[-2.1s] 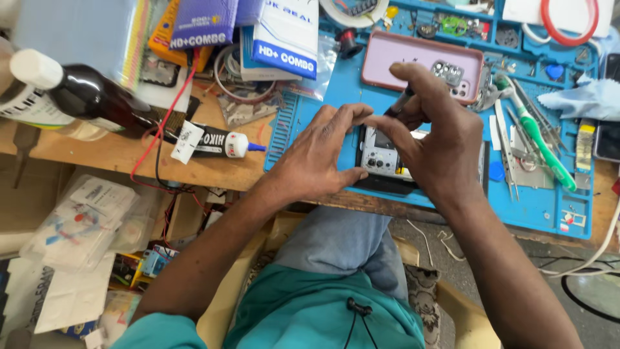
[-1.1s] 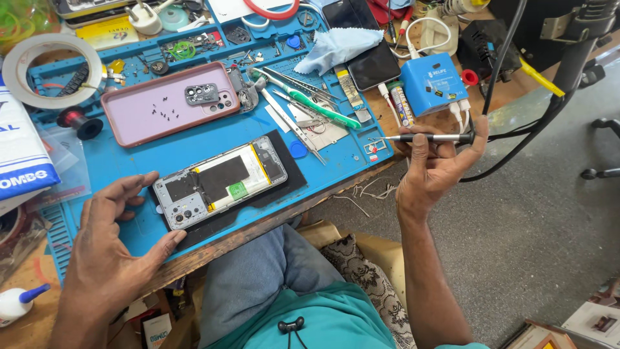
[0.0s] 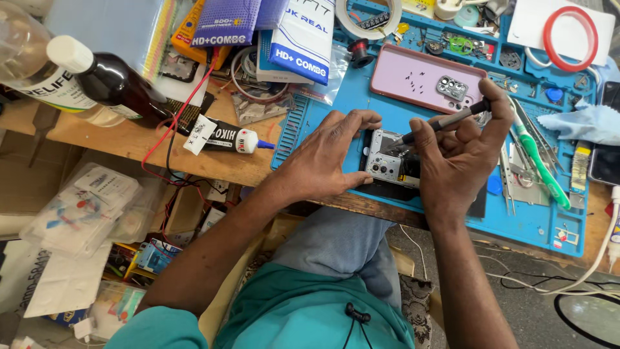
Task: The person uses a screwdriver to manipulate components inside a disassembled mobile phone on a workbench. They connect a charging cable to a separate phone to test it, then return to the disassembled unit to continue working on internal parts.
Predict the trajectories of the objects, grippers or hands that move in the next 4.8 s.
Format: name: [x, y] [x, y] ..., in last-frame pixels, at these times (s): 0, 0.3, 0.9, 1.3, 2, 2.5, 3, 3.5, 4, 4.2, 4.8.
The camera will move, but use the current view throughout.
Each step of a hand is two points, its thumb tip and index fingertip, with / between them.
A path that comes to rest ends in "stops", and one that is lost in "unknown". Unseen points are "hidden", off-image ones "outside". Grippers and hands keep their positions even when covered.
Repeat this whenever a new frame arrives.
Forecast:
black and silver precision screwdriver: [439, 124] [449, 129] [435, 141] [408, 135] [402, 135] [396, 133] [400, 131] [613, 197] outside outside outside
left hand: [369, 182]/[377, 118] [380, 186]/[386, 123] [377, 191]/[383, 126] [378, 186]/[384, 124] [376, 188]/[382, 126] [375, 188]/[382, 127] [374, 187]/[385, 126] [362, 181]/[367, 124] [343, 186]/[353, 127] [341, 186]/[350, 126] [401, 167]/[408, 158]
right hand: [418, 127]/[480, 92] [428, 131]/[491, 97] [411, 141]/[475, 114] [382, 140]/[420, 96] [390, 145]/[404, 104] [378, 145]/[394, 101] [384, 151]/[396, 103] [589, 178]/outside outside [618, 259]/outside [610, 232]/outside

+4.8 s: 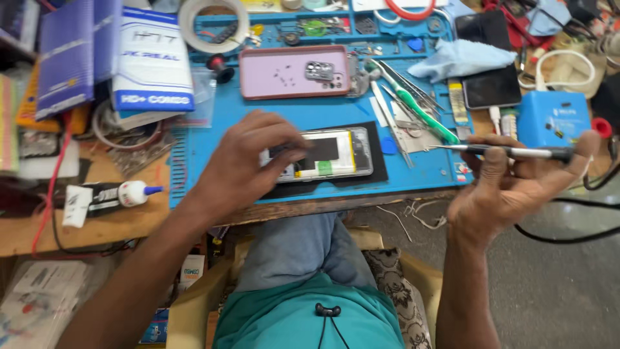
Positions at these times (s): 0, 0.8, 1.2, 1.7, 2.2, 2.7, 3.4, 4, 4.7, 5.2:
black and silver precision screwdriver: [509, 152] [415, 96] [388, 90] [393, 98] [420, 118] [420, 120] [377, 117] [399, 114] [390, 113] [393, 113]
left hand: [298, 158]/[299, 148] [333, 112]/[332, 111] [311, 107]/[324, 105] [321, 109]/[324, 105] [338, 168]/[344, 139] [339, 172]/[343, 143] [325, 197]/[343, 134] [334, 191]/[350, 148] stops
right hand: [495, 149]/[587, 146] [400, 96]/[471, 62] [374, 91]/[427, 50] [382, 99]/[432, 60] [406, 114]/[461, 87] [405, 117]/[459, 89] [358, 129]/[377, 88] [382, 128]/[408, 86] [382, 118]/[408, 74] [374, 122]/[397, 80]

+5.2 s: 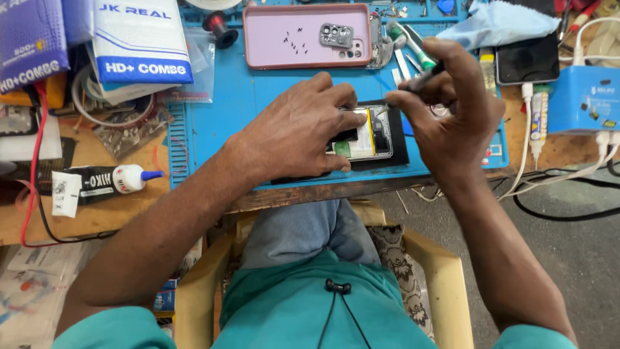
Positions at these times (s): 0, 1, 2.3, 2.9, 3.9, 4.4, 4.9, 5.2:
black and silver precision screwdriver: [414, 84] [396, 57] [447, 154] [448, 155] [448, 153] [414, 143] [420, 144] [425, 142]
left hand: [342, 171]/[359, 127] [339, 40]/[331, 27] [344, 178]/[364, 121] [344, 178]/[365, 121] [345, 177]/[366, 120] [347, 176]/[375, 131] [346, 171]/[368, 133] [347, 174]/[371, 135]
right hand: [390, 93]/[424, 45] [378, 63]/[426, 19] [443, 153]/[498, 138] [442, 153]/[499, 142] [436, 153]/[495, 135] [396, 158]/[423, 117] [396, 150]/[416, 113] [400, 147]/[433, 114]

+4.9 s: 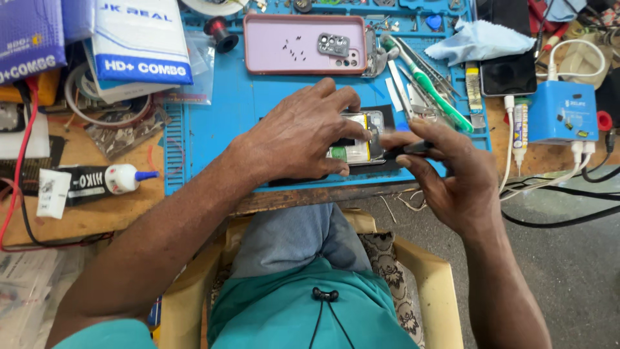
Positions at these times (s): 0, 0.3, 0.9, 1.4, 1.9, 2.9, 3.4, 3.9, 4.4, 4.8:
black and silver precision screwdriver: [415, 148] [419, 146] [416, 151] [455, 128] [383, 84] [449, 159] [449, 163] [443, 164] [417, 152] [427, 145]
left hand: [341, 176]/[363, 138] [342, 179]/[366, 140] [341, 179]/[365, 140] [294, 176]/[302, 110] [289, 178]/[285, 114] [284, 183]/[280, 116] [285, 185]/[280, 117] [285, 183]/[280, 117] [287, 179]/[281, 115] [286, 176]/[282, 109]
right hand: [391, 155]/[411, 118] [395, 151]/[427, 119] [394, 158]/[422, 120] [427, 125]/[485, 91] [373, 86]/[409, 50] [448, 155]/[500, 146] [446, 160]/[499, 152] [427, 164]/[477, 149] [399, 159]/[430, 123] [410, 149]/[456, 113]

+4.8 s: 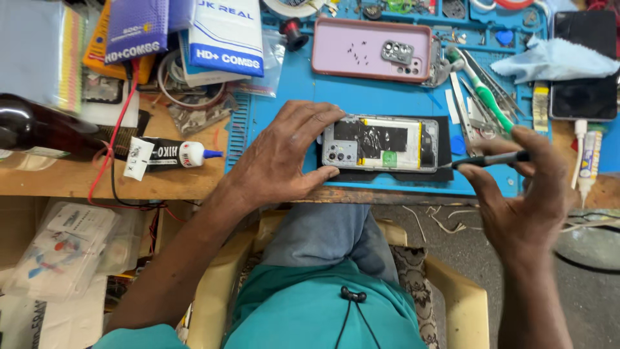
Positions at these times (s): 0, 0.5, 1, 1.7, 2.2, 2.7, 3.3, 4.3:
black and silver precision screwdriver: [484, 161] [482, 164] [491, 159] [503, 176] [435, 67] [550, 120] [602, 231] [438, 75]
left hand: [332, 174]/[341, 109] [332, 170]/[338, 107] [325, 171]/[339, 108] [324, 174]/[334, 110] [326, 180]/[337, 127] [318, 189]/[326, 140] [294, 188]/[307, 135] [355, 107]/[356, 99]
right hand: [464, 163]/[523, 132] [465, 166]/[511, 144] [469, 163]/[516, 132] [487, 169]/[543, 147] [423, 69]/[473, 23] [538, 114]/outside [599, 227]/outside [427, 79]/[509, 39]

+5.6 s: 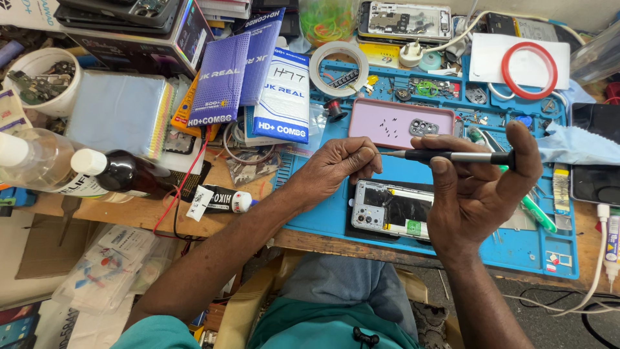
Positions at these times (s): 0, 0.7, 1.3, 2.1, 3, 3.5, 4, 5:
black and silver precision screwdriver: [449, 156] [450, 160] [452, 177] [435, 186] [442, 178] [441, 179] [414, 178] [396, 170]
left hand: [372, 151]/[376, 174] [374, 152]/[378, 174] [374, 193]/[379, 167] [364, 237]/[371, 186] [363, 240]/[376, 190] [364, 241]/[376, 191] [361, 241]/[376, 193] [363, 232]/[380, 196]
right hand: [437, 158]/[508, 135] [439, 160]/[511, 141] [444, 175]/[510, 153] [428, 185]/[475, 161] [436, 172]/[486, 149] [432, 176]/[482, 152] [393, 181]/[405, 146] [386, 180]/[392, 139]

